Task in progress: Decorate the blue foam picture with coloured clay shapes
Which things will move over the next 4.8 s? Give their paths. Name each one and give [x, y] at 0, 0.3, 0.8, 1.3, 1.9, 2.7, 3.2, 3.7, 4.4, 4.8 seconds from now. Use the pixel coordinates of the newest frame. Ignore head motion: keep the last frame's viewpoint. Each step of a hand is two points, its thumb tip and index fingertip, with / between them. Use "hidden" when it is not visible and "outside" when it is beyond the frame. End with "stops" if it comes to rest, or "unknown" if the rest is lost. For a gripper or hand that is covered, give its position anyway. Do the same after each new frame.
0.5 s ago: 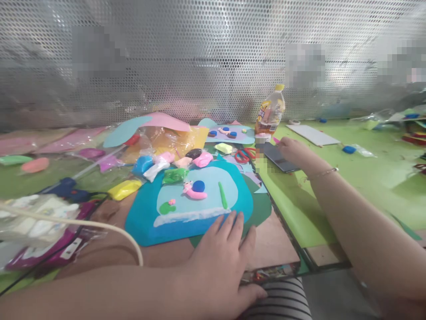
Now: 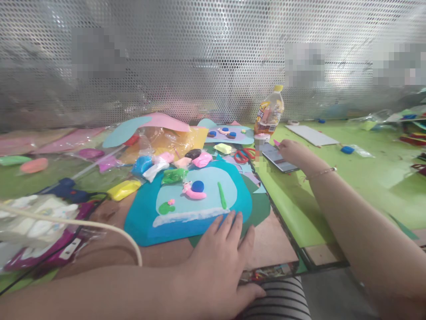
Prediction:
pink plastic clay sculpting tool: [278, 143] [279, 143] [232, 169] [223, 180] [223, 183] [224, 182] [223, 184] [224, 181] [224, 183] [224, 185]
left hand: [270, 295]/[256, 229] [270, 296]/[256, 230] [272, 299]/[256, 230] [266, 268]/[248, 214] [251, 236]/[230, 197] unknown
right hand: [276, 151]/[275, 151] [276, 150]/[277, 151] [237, 172]/[226, 174] [232, 179]/[217, 180] [229, 183]/[219, 182] [230, 183]/[221, 182] [232, 185]/[216, 183] [232, 182]/[216, 180] [234, 183]/[217, 181] [232, 187]/[219, 184]

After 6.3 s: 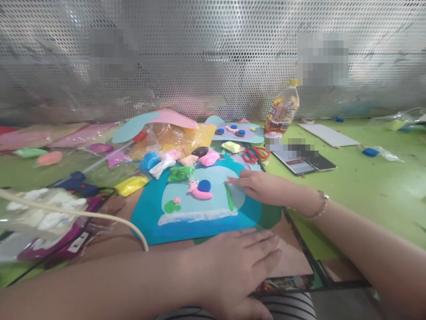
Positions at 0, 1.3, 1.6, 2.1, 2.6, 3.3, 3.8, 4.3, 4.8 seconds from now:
right hand: [244, 187]/[226, 182] [248, 190]/[228, 182] [247, 193]/[227, 183] [248, 197]/[228, 186] [244, 192]/[227, 178] [247, 188]/[228, 176] [245, 189]/[225, 181] [246, 194]/[226, 182] [249, 176]/[247, 181]

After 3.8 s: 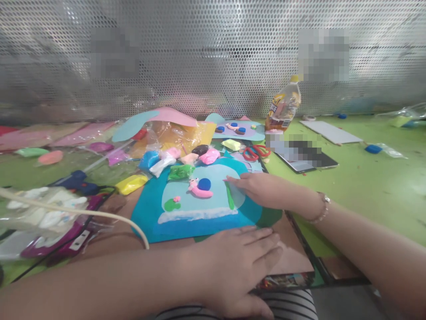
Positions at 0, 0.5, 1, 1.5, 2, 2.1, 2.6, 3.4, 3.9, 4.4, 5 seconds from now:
pink plastic clay sculpting tool: [233, 182] [233, 184] [238, 175] [240, 194] [236, 195] [236, 196] [240, 191] [240, 195] [239, 204] [242, 201] [238, 202]
left hand: outside/[285, 251] outside/[284, 252] [266, 260]/[248, 209] [272, 267]/[250, 220] [270, 265]/[246, 227] [270, 262]/[247, 229] [265, 248]/[243, 223] [280, 296]/[247, 237] [282, 280]/[248, 235] [279, 273]/[246, 234] [272, 257]/[248, 218]
right hand: [245, 187]/[225, 179] [246, 192]/[226, 180] [249, 174]/[247, 179] [242, 196]/[253, 204] [234, 192]/[248, 205] [232, 193]/[247, 206] [242, 193]/[252, 203] [244, 195]/[254, 205] [240, 205]/[250, 211] [241, 199]/[254, 210] [240, 202]/[248, 211]

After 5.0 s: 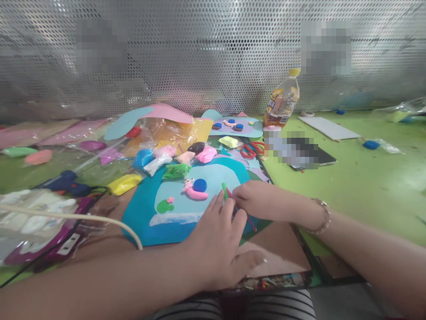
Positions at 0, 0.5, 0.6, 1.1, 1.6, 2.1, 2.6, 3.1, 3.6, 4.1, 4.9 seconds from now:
pink plastic clay sculpting tool: [236, 201] [235, 184] [233, 188] hidden hidden hidden hidden hidden hidden hidden hidden
left hand: [270, 258]/[245, 217] [280, 316]/[260, 251] [274, 302]/[256, 239] [281, 312]/[257, 231] [284, 316]/[261, 228] stops
right hand: [237, 201]/[245, 210] [246, 191]/[251, 197] [243, 192]/[245, 199] [238, 187]/[226, 194] [231, 195]/[225, 200] [234, 194]/[228, 199] [232, 195]/[228, 198] [231, 197]/[226, 199] [232, 199]/[228, 201] [235, 192]/[229, 200] [243, 184]/[234, 192]

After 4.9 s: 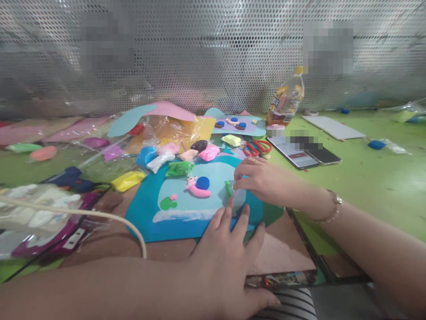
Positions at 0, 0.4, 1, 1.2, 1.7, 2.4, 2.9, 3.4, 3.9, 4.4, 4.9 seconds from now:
left hand: [289, 308]/[267, 225] [282, 307]/[267, 233] [278, 310]/[272, 232] unknown
right hand: [247, 182]/[237, 191] [247, 175]/[237, 180] [237, 171]/[232, 177] stops

